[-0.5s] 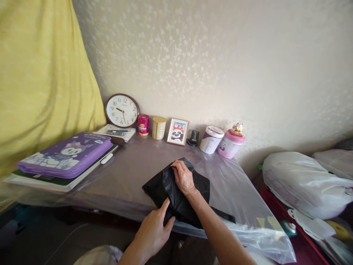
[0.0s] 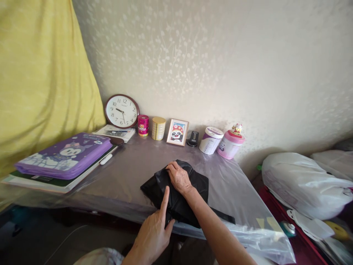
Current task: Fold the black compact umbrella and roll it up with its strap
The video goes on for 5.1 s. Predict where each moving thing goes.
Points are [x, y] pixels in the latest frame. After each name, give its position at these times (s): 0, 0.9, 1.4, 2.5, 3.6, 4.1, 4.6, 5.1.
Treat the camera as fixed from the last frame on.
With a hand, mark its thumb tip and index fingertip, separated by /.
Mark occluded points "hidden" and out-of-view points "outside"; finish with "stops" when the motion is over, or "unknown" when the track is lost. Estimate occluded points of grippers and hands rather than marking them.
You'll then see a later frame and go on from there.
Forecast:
left hand: [171, 218]/[165, 191] [170, 216]/[169, 196] [170, 216]/[168, 196] [169, 212]/[167, 195] [172, 211]/[167, 198] [170, 215]/[161, 194] [171, 216]/[171, 193] [171, 215]/[170, 194]
right hand: [169, 169]/[166, 170] [182, 168]/[179, 165] [183, 168]/[180, 166] [209, 194]/[201, 191] [171, 167]/[167, 166] [167, 171]/[163, 171] [166, 172]/[163, 172] [179, 179]/[175, 178]

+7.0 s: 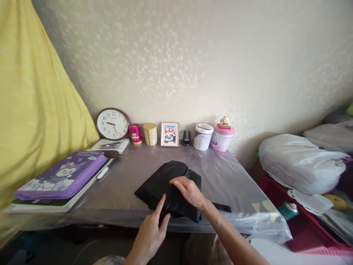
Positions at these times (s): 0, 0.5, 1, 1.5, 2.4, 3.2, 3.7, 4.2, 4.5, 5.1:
black compact umbrella: [169, 190] [173, 189] [175, 189] [176, 188] [176, 189] [172, 191] [170, 192] [168, 190] stops
right hand: [177, 182]/[170, 183] [204, 182]/[200, 177] [203, 185]/[198, 181] [203, 187]/[196, 183] [202, 191]/[195, 188] [175, 167]/[170, 166] [167, 169]/[164, 169] [165, 170]/[163, 171] [165, 171]/[162, 172] [173, 180]/[168, 179]

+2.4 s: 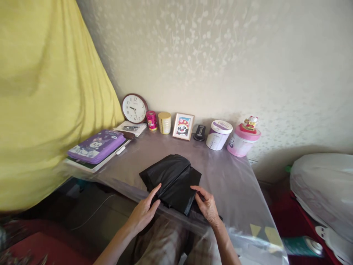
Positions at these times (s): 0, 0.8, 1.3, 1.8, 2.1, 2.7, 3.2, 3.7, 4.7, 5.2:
black compact umbrella: [171, 183] [166, 184] [166, 183] [165, 181] [165, 180] [165, 181] [166, 182] [163, 180] [169, 181] [170, 181]
right hand: [196, 193]/[191, 188] [173, 164]/[170, 161] [168, 162]/[166, 161] [167, 162]/[165, 162] [167, 163]/[165, 163] [170, 174]/[166, 172] [179, 164]/[177, 159] [160, 177]/[157, 172] [203, 177]/[201, 175] [199, 185]/[197, 180]

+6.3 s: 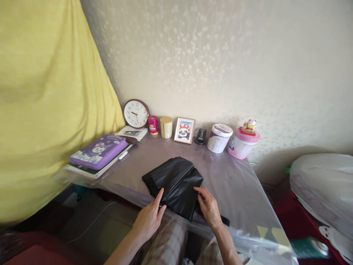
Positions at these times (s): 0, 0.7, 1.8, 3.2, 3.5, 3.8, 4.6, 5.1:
right hand: [199, 195]/[194, 189] [192, 177]/[188, 175] [171, 168]/[170, 169] [172, 167]/[170, 168] [173, 182]/[170, 181] [180, 169]/[177, 165] [204, 182]/[200, 178] [200, 181]/[200, 178]

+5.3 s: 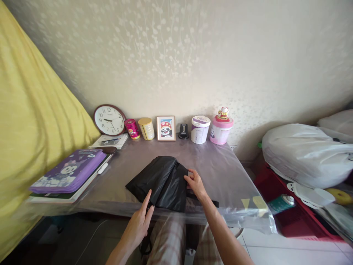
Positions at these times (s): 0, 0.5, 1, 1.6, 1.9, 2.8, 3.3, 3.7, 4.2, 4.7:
left hand: [152, 204]/[150, 192] [153, 204]/[150, 192] [152, 205]/[152, 191] [153, 206]/[153, 191] [154, 206]/[154, 191] [153, 205]/[153, 191] [154, 206]/[154, 191] [154, 208]/[156, 196] [153, 208]/[147, 190] [154, 209]/[154, 191]
right hand: [186, 176]/[187, 170] [184, 176]/[179, 172] [173, 189]/[167, 188] [182, 194]/[172, 192] [183, 211]/[171, 213] [187, 193]/[181, 192] [171, 179]/[166, 178] [159, 173]/[155, 174] [153, 175]/[152, 176] [153, 181]/[149, 180]

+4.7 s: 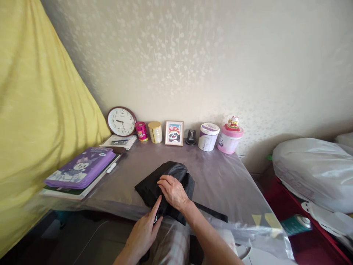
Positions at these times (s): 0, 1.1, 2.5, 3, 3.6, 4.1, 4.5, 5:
right hand: [161, 186]/[157, 184] [192, 174]/[190, 177] [191, 188]/[186, 185] [179, 207]/[174, 204] [201, 205]/[193, 200] [198, 215]/[189, 208] [191, 189]/[187, 184] [189, 221]/[183, 209]

